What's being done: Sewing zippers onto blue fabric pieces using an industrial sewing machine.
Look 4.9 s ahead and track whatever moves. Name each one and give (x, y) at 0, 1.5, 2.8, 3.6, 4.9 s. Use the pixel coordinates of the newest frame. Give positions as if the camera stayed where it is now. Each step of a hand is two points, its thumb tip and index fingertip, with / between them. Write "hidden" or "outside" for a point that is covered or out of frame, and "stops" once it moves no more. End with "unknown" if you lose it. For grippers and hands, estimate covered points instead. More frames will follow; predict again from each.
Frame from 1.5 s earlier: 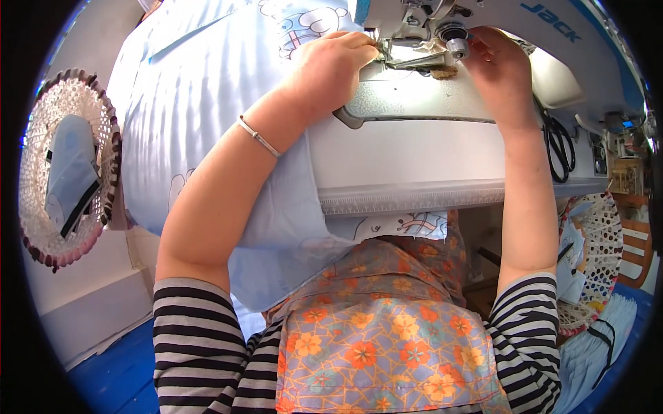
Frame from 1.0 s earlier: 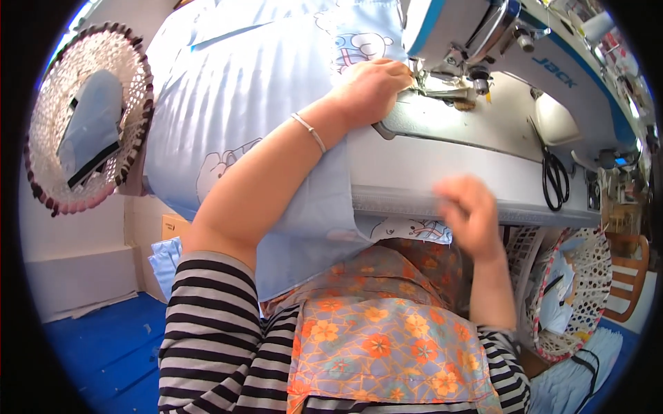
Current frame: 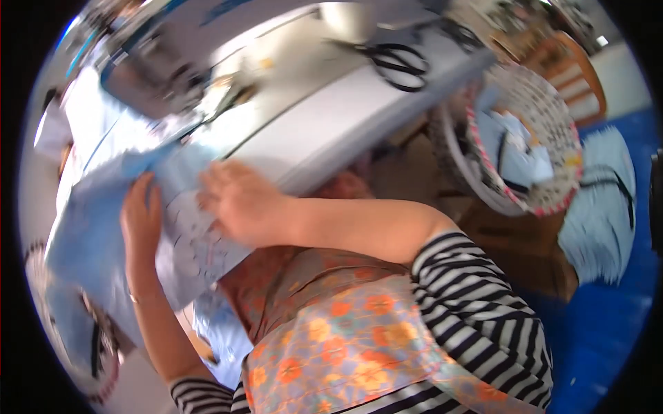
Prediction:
large blue printed fabric panel: (114, 217) (105, 239) (111, 261) (119, 258) (125, 248)
small blue fabric piece with black strip: (515, 153) (163, 225) (197, 215) (211, 217) (226, 214)
left hand: (164, 193)/(157, 173) (158, 173)/(173, 157) (177, 183)/(164, 161) (208, 154)/(211, 139) (217, 148)/(220, 130)
right hand: (226, 220)/(212, 196) (213, 173)/(194, 183) (243, 187)/(231, 159) (240, 177)/(229, 167) (234, 120)/(222, 116)

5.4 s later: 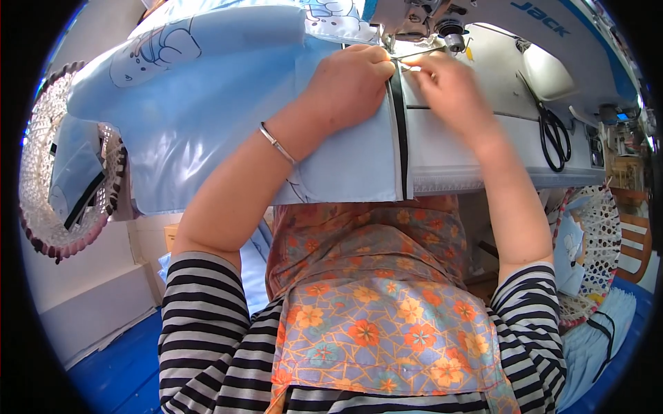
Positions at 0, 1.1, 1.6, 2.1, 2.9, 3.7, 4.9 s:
large blue printed fabric panel: (207, 114) (211, 101) (206, 76) (206, 60) (210, 55) (207, 24) (207, 24)
large blue printed fabric panel: (255, 267) (255, 267) (255, 267) (255, 267) (255, 267) (255, 267) (133, 255)
small blue fabric piece with black strip: (352, 145) (346, 93) (336, 62) (326, 36) (316, 21) (331, 21) (331, 21)
left hand: (379, 77)/(384, 74) (379, 116)/(391, 104) (376, 103)/(392, 84) (370, 77)/(383, 65) (362, 62)/(376, 55) (271, 217)/(266, 210) (185, 257)/(171, 235)
right hand: (417, 68)/(410, 57) (417, 121)/(404, 108) (416, 118)/(404, 105) (409, 97)/(399, 84) (451, 44)/(451, 30) (431, 140)/(420, 125) (455, 86)/(430, 62)

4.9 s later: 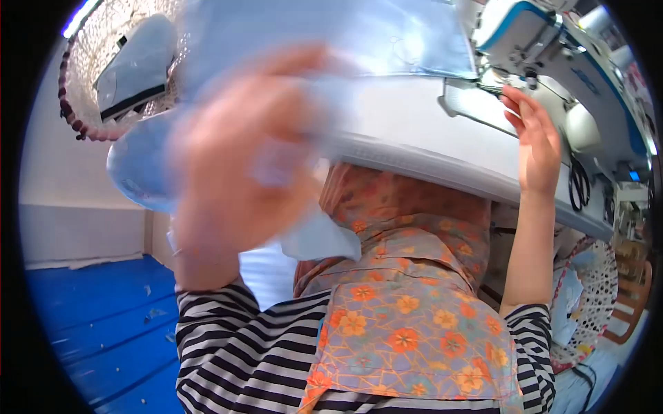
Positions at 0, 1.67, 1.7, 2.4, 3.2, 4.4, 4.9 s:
large blue printed fabric panel: (181, 155) (315, 129) (320, 121) (301, 122) (301, 122) (331, 110) (335, 103)
small blue fabric piece with black strip: (137, 64) (137, 64) (137, 64) (144, 66) (435, 147) (421, 131) (418, 140)
left hand: (278, 157)/(283, 123) (241, 47)/(237, 39) (203, 54)/(197, 48) (108, 74)/(105, 74) (378, 83)/(390, 77) (409, 82)/(419, 74) (454, 102)/(468, 96)
right hand: (522, 112)/(506, 90) (452, 140)/(452, 111) (452, 140)/(451, 110) (459, 140)/(457, 110) (463, 132)/(458, 107) (466, 135)/(469, 114) (470, 135)/(471, 117)

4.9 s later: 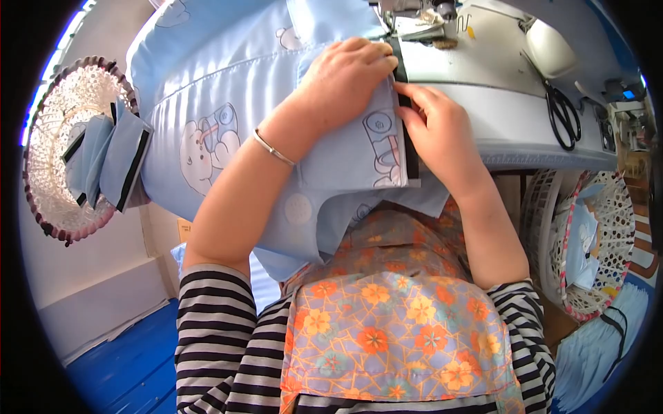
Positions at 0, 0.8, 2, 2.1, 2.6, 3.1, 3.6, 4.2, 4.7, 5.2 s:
large blue printed fabric panel: (233, 140) (241, 123) (243, 112) (242, 109) (241, 97) (253, 90) (250, 80) (246, 67) (245, 83) (255, 115)
small blue fabric piece with black strip: (350, 129) (352, 131) (358, 114) (358, 109) (352, 85) (345, 42) (338, 22) (331, 6) stops
left hand: (377, 75)/(392, 62) (387, 84)/(398, 62) (388, 71)/(397, 57) (385, 69)/(396, 55) (378, 59)/(387, 49) (388, 94)/(398, 82) (376, 69)/(391, 58) (367, 45)/(386, 37) (367, 54)/(383, 47) (268, 184)/(265, 163)
right hand: (405, 107)/(401, 86) (414, 64)/(404, 50) (442, 41)/(443, 39) (431, 62)/(430, 58) (418, 107)/(407, 94) (422, 89)/(409, 73) (418, 64)/(404, 53) (452, 20)/(451, 14) (416, 196)/(408, 185) (367, 178)/(368, 158)

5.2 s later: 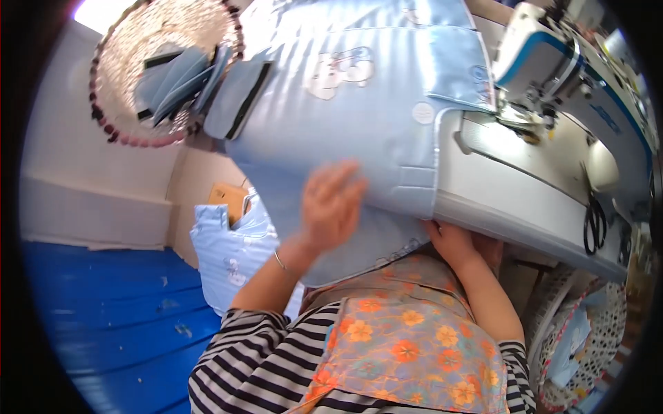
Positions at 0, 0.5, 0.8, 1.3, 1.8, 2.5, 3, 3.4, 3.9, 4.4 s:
large blue printed fabric panel: (352, 129) (332, 144) (327, 142) (359, 140) (359, 87) (380, 101) (352, 112) (335, 114) (316, 96) (333, 107)
small blue fabric piece with black strip: (238, 99) (184, 57) (163, 76) (174, 80) stops
small blue fabric piece with black strip: (567, 352) (567, 352) (567, 352) (567, 352) (567, 352) (568, 336) (569, 334) (539, 232) (453, 161) (449, 181)
left hand: (347, 194)/(356, 175) (182, 82)/(179, 67) (169, 88)/(163, 77) (389, 231)/(422, 193) (404, 127)/(416, 106) (430, 141)/(445, 120) (439, 149)/(449, 123) (447, 147)/(450, 125) (420, 88)/(424, 80) (463, 143)/(478, 134)
right hand: (422, 223)/(429, 207) (422, 255)/(423, 249) (422, 258)/(424, 252) (452, 139)/(464, 126) (428, 206)/(441, 177) (534, 351)/(538, 347) (551, 356)/(556, 352) (560, 250)/(566, 199) (475, 156)/(482, 146) (481, 166)/(480, 158)

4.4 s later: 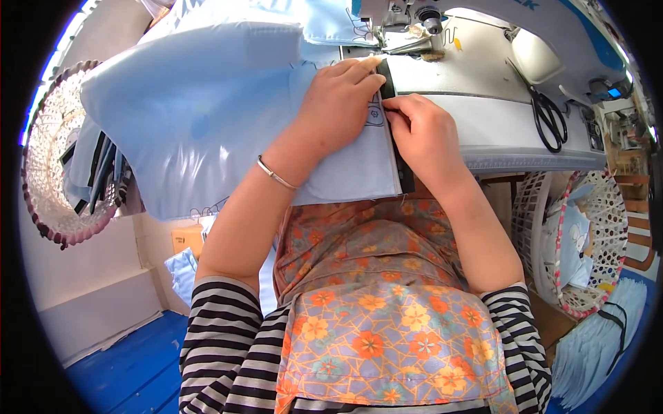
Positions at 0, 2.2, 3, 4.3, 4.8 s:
large blue printed fabric panel: (212, 119) (230, 97) (225, 78) (223, 71) (225, 69)
small blue fabric piece with black strip: (347, 145) (356, 117) (342, 54) (338, 46) (339, 48)
left hand: (365, 94)/(379, 78) (375, 91)/(383, 79) (374, 103)/(390, 83) (365, 79)/(379, 73) (369, 97)/(389, 84)
right hand: (393, 111)/(388, 103) (410, 84)/(406, 77) (412, 104)/(398, 89) (410, 93)/(400, 81) (413, 102)/(404, 92)

